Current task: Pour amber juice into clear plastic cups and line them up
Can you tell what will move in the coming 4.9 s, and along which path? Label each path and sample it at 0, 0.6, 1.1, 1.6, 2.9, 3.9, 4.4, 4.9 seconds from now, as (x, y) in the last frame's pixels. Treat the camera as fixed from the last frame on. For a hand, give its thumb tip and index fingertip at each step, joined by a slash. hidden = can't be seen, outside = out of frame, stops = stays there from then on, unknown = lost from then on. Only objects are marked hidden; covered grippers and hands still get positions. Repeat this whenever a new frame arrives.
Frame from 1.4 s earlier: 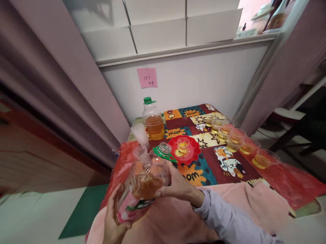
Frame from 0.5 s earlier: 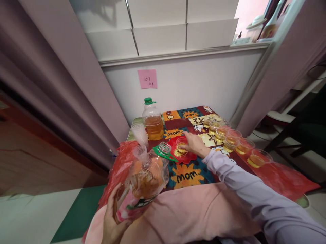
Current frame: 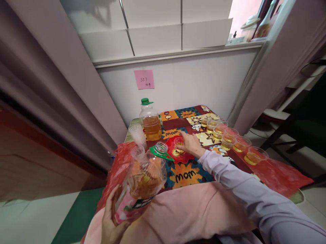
clear plastic cup: (179, 144) (226, 151) (240, 153) (239, 153) stops
left hand: (129, 216)/(117, 189) (130, 213)/(117, 188) (130, 211)/(117, 187) (131, 210)/(117, 188) (128, 220)/(117, 188) (128, 223)/(118, 189) stops
right hand: (177, 146)/(180, 133) (220, 151)/(226, 139) (238, 153)/(243, 142) (237, 152)/(243, 141) (163, 154)/(162, 154) unknown

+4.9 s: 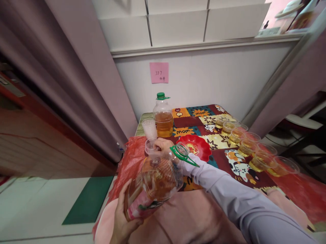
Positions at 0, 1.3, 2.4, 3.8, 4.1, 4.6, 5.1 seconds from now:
juice bottle with pink label: (154, 184) (153, 180) (159, 178) (163, 169) (157, 170) stops
clear plastic cup: (151, 146) (195, 147) stops
left hand: (140, 219)/(129, 182) (142, 211)/(130, 183) (149, 213)/(133, 180) unknown
right hand: (152, 148)/(155, 152) (199, 150)/(199, 139) (185, 181)/(176, 149) (182, 165)/(177, 146) (180, 163)/(177, 147) (181, 160)/(177, 148) (182, 159)/(176, 149)

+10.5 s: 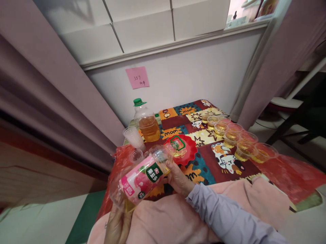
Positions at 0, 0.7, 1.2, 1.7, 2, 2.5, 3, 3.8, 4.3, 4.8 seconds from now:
juice bottle with pink label: (142, 177) (142, 177) (142, 178) (143, 178) (143, 178) (142, 178) (142, 178) (144, 180) (141, 184) (137, 190)
left hand: (124, 198)/(122, 189) (124, 197)/(122, 188) (125, 198)/(122, 188) (123, 197)/(120, 188) (124, 197)/(121, 187) (126, 198)/(120, 188) (125, 198)/(121, 188) (117, 197)/(123, 188) unknown
right hand: (165, 161)/(160, 155) (166, 161)/(160, 156) (166, 160)/(160, 156) (166, 160)/(159, 158) (166, 160)/(159, 158) (166, 160)/(159, 157) (166, 160)/(160, 157) (163, 164)/(162, 153) (155, 190)/(156, 155) (147, 204)/(149, 163)

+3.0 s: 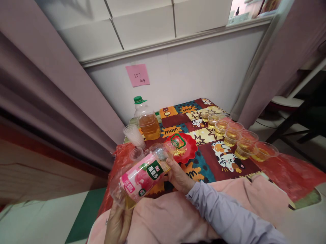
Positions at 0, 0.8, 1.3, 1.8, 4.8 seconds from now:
juice bottle with pink label: (143, 176) (144, 178) (142, 182) (137, 187) (136, 183)
clear plastic cup: (179, 146) (179, 146) (179, 146) (179, 146) (262, 161)
left hand: (125, 195)/(121, 186) (117, 195)/(124, 186) unknown
right hand: (166, 158)/(160, 155) (163, 162)/(162, 151) (156, 188)/(156, 153) (147, 201)/(149, 161) (254, 159)/(276, 153)

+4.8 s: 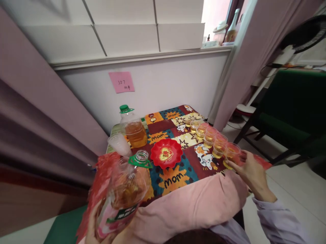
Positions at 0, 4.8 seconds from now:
clear plastic cup: (124, 164) (136, 150)
left hand: (115, 224)/(100, 203) (112, 231)/(104, 202)
right hand: (226, 158)/(240, 151) (136, 156)/(137, 157)

